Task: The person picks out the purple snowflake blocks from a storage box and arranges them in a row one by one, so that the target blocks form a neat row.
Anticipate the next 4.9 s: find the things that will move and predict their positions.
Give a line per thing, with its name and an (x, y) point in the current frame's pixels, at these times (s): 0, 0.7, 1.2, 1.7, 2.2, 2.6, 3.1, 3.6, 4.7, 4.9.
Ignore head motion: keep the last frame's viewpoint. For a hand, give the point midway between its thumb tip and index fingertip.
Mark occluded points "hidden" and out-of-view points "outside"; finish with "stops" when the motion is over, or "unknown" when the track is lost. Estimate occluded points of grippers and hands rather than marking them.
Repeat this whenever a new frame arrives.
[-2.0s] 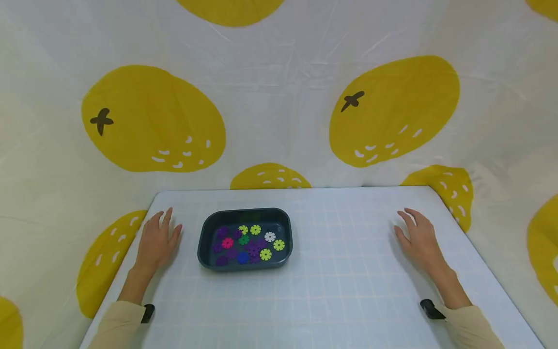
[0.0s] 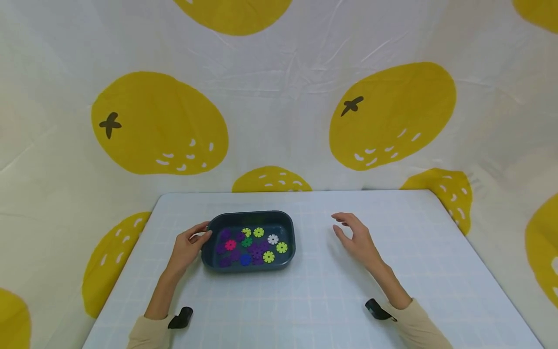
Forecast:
purple snowflake block: (262, 246) (262, 246) (262, 246) (262, 246) (264, 244) (264, 240) (264, 228) (283, 214) (309, 216) (307, 219)
right hand: (332, 223) (289, 224) (267, 231) (259, 244) (259, 247) (258, 245) (262, 232) (283, 216) (310, 214) (308, 216)

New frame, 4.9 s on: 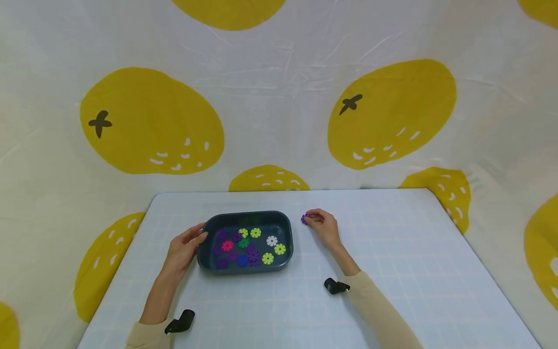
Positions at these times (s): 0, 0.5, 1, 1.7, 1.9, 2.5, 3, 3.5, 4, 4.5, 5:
purple snowflake block: (252, 252) (252, 252) (252, 252) (252, 252) (252, 252) (252, 252) (252, 252) (252, 251) (251, 247) (259, 225) (279, 213)
right hand: (306, 216) (303, 219) (305, 216) (279, 217) (269, 224) (250, 242) (246, 254) (247, 258) (247, 251) (255, 231) (279, 214)

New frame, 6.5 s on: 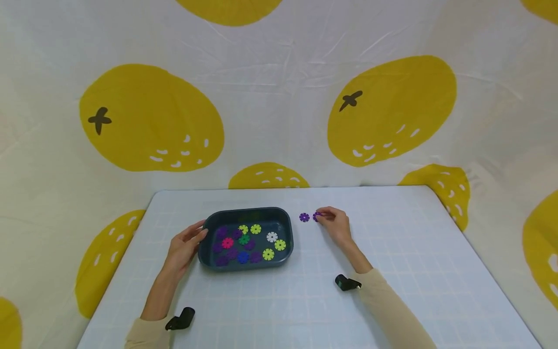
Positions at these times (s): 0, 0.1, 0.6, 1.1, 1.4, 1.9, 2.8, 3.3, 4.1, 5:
purple snowflake block: (255, 258) (255, 258) (255, 258) (255, 258) (255, 258) (255, 258) (255, 258) (255, 255) (256, 244) (263, 218)
right hand: (316, 215) (318, 215) (316, 215) (314, 212) (301, 208) (269, 219) (249, 250) (251, 259) (251, 248) (266, 220)

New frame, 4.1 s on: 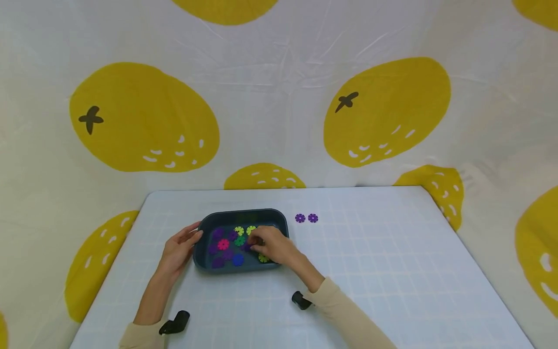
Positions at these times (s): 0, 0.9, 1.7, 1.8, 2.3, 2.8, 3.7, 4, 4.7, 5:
purple snowflake block: (252, 245) (259, 219) (295, 205) (299, 205) (315, 206) (326, 213) (325, 218) stops
right hand: (246, 249) (262, 221) (297, 203) (300, 203) (318, 204) (327, 210) (329, 215) (324, 210) (284, 209) (269, 216)

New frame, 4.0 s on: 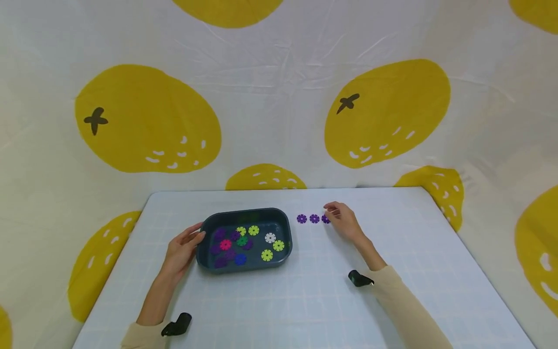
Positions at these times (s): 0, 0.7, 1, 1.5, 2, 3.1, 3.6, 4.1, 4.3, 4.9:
purple snowflake block: (248, 246) (248, 246) (248, 246) (248, 246) (248, 246) (248, 232) (260, 213) (267, 216) (270, 217) (294, 209)
right hand: (326, 211) (286, 209) (271, 216) (252, 229) (243, 240) (242, 231) (255, 217) (265, 218) (268, 219) (294, 208)

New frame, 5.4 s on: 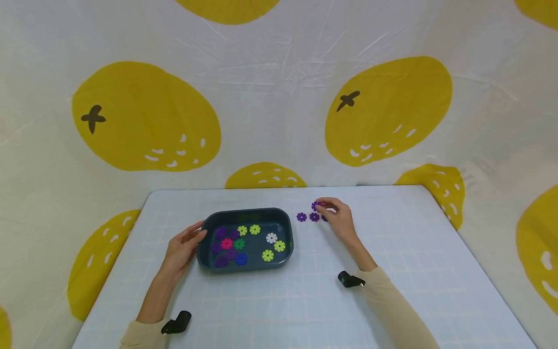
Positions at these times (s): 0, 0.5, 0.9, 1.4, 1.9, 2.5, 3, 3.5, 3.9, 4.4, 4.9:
purple snowflake block: (316, 206) (334, 208) (338, 214) stops
right hand: (318, 205) (334, 206) (338, 211) (339, 215) (336, 210) (307, 204) (282, 206) (262, 214) (245, 223) (231, 234) (226, 246)

